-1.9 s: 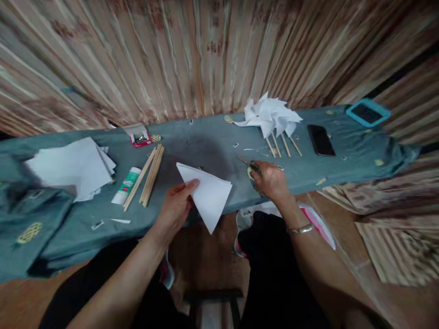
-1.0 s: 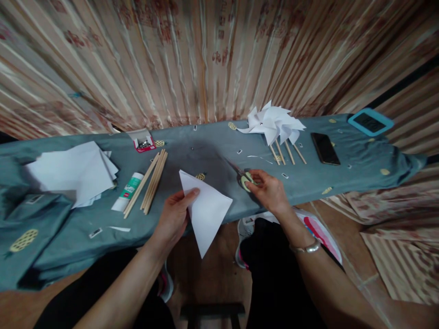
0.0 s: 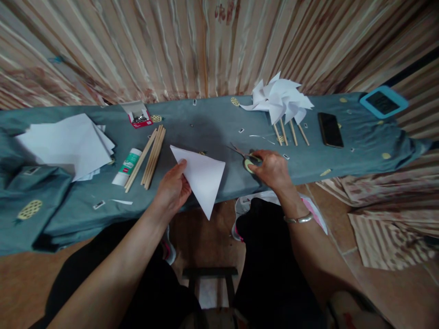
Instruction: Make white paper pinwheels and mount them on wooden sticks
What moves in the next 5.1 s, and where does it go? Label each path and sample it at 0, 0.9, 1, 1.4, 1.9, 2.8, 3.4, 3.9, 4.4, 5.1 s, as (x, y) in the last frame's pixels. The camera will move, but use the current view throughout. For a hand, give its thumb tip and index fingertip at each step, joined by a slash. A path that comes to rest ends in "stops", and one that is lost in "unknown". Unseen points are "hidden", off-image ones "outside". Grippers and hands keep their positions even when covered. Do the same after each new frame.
creased white paper square: (202, 176) (204, 179) (204, 180) (201, 177) (194, 172) (192, 171) (192, 170) (193, 170) (197, 170) (197, 172)
left hand: (187, 161)/(192, 159) (187, 164)/(190, 159) (183, 168)/(176, 151) (195, 192)/(201, 179) (191, 199)/(196, 181) (188, 201)/(193, 186) (188, 196)/(191, 178) (190, 192)/(196, 178) stops
right hand: (248, 162)/(251, 156) (213, 192)/(203, 187) (213, 193)/(204, 187) (209, 191)/(202, 191) (199, 170)/(197, 170) (197, 168)/(198, 169) (198, 168)/(198, 169) (196, 167)/(196, 164) (204, 192)/(191, 185) (217, 187)/(209, 178)

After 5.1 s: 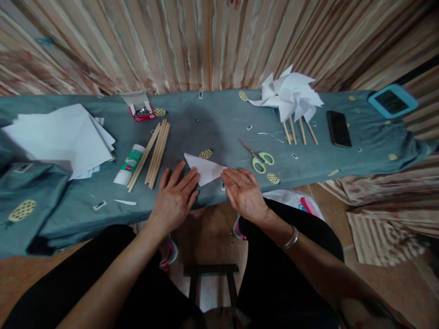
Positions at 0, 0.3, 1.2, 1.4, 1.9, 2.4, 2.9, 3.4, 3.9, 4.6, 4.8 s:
creased white paper square: (204, 170) (204, 169) (203, 169) (203, 169) (203, 169) (198, 187) (206, 183) (209, 160) (213, 154) (207, 160) (207, 159)
scissors with pale green handles: (256, 157) (256, 157) (256, 157) (256, 157) (256, 157) (256, 157) (256, 157) (256, 156) (251, 164) (242, 178) (239, 179)
left hand: (197, 191)/(202, 177) (196, 189)/(202, 177) (199, 178)/(192, 149) (200, 177)/(191, 146) (197, 173)/(182, 149) (193, 189)/(178, 166) (207, 180)/(204, 174) (206, 154)/(203, 156) (213, 148)/(207, 148) (212, 156)/(207, 152) (212, 157)/(208, 152)
right hand: (225, 186)/(216, 176) (224, 178)/(219, 168) (207, 171)/(208, 164) (208, 170)/(207, 163) (205, 172)/(204, 163) (204, 192)/(197, 179) (209, 184)/(207, 162) (263, 160)/(262, 154) unknown

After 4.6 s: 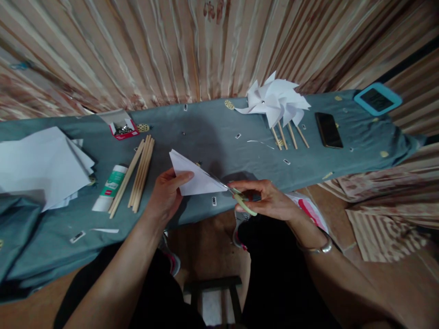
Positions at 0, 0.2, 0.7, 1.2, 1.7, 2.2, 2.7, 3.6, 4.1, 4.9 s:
creased white paper square: (193, 178) (193, 177) (194, 176) (190, 174) (191, 175) (191, 176) (192, 177) (198, 183) (198, 185) (202, 191)
scissors with pale green handles: (233, 193) (231, 194) (225, 194) (222, 194) (220, 199) stops
left hand: (197, 175)/(193, 169) (198, 175)/(194, 169) (200, 175)/(195, 170) (197, 173)/(192, 167) (197, 172)/(193, 167) (200, 174)/(195, 168) (201, 175)/(196, 170) (205, 181)/(199, 174) (204, 181)/(200, 176) (203, 175)/(203, 181)
right hand: (235, 210)/(226, 188) (232, 212)/(223, 190) (225, 211)/(220, 187) (223, 208)/(217, 187) (216, 213)/(211, 199) (220, 211)/(212, 199) (219, 213)/(212, 198) (219, 213)/(214, 197) (219, 214)/(215, 197) (220, 208)/(214, 195)

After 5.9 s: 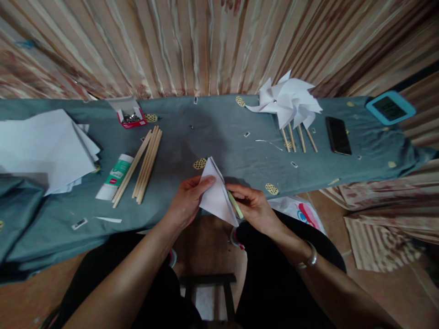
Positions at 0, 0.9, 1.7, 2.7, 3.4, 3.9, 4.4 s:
creased white paper square: (217, 195) (218, 196) (197, 183) (182, 174) (181, 183) stops
scissors with pale green handles: (228, 193) (228, 188) (241, 155) stops
left hand: (221, 178)/(219, 184) (222, 178)/(219, 184) (198, 173)/(192, 159) (146, 157)/(170, 155) (188, 179)/(182, 165) (176, 163)/(175, 160) (180, 160)/(176, 162)
right hand: (225, 201)/(219, 190) (226, 196)/(219, 189) (250, 157)/(245, 157) (224, 166)/(219, 163) (199, 177)/(200, 168) (201, 180)/(203, 162) (205, 179)/(203, 168)

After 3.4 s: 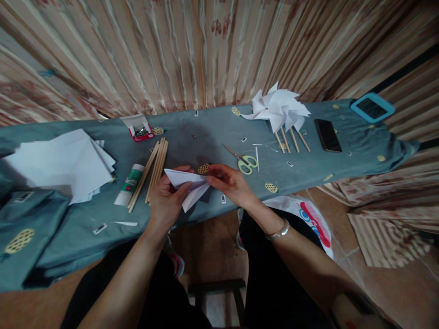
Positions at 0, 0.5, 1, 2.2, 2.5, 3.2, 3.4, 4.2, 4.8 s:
creased white paper square: (189, 186) (189, 187) (189, 187) (198, 189) (216, 172) (214, 176) (212, 178) (213, 183) (195, 164)
left hand: (196, 181)/(189, 170) (185, 168)/(183, 166) (188, 165)/(184, 167) (187, 163)/(191, 166) (202, 175)/(173, 146) (201, 189)/(208, 189) (194, 202)/(206, 200) (199, 191)/(196, 177) (185, 178)/(185, 169)
right hand: (205, 180)/(205, 172) (208, 182)/(208, 166) (211, 180)/(208, 171) (207, 183)/(205, 181) (225, 167)/(226, 176) (219, 162)/(219, 163) (222, 156)/(222, 149) (216, 158)/(217, 148) (241, 163)/(241, 153)

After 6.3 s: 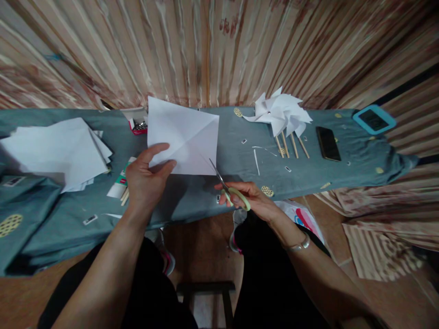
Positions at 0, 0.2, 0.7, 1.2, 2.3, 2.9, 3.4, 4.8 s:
creased white paper square: (182, 139) (182, 139) (183, 139) (182, 139) (182, 144) (186, 145) (191, 149) (197, 154)
left hand: (174, 161)/(167, 146) (174, 162)/(166, 146) (175, 162)/(168, 146) (174, 162)/(166, 147) (173, 164)/(165, 149) (176, 166)/(169, 150) (181, 169)/(174, 154) (187, 172)/(181, 157)
right hand: (227, 199)/(215, 189) (226, 200)/(214, 190) (225, 198)/(214, 191) (224, 200)/(213, 191) (222, 203)/(214, 194) stops

